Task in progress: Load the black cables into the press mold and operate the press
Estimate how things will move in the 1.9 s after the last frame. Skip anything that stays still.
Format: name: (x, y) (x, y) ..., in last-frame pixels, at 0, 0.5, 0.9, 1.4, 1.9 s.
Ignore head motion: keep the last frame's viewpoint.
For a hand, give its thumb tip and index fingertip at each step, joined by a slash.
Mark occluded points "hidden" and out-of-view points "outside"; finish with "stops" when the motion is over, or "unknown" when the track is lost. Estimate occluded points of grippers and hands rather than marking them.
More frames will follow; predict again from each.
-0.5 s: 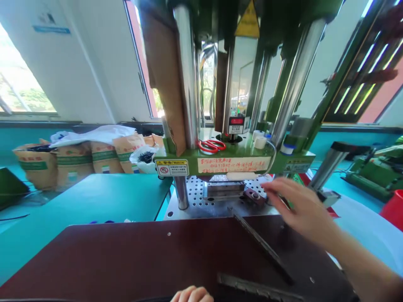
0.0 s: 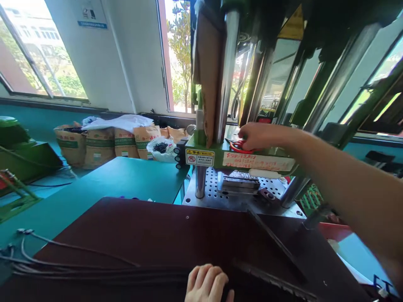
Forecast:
red-handled cutting pliers: (238, 145) (262, 189) (250, 185) (249, 174) (247, 177)
right hand: (250, 146)/(245, 143) (259, 191)/(261, 184) (250, 184)/(253, 179) (248, 173)/(253, 172) (247, 177)/(249, 171)

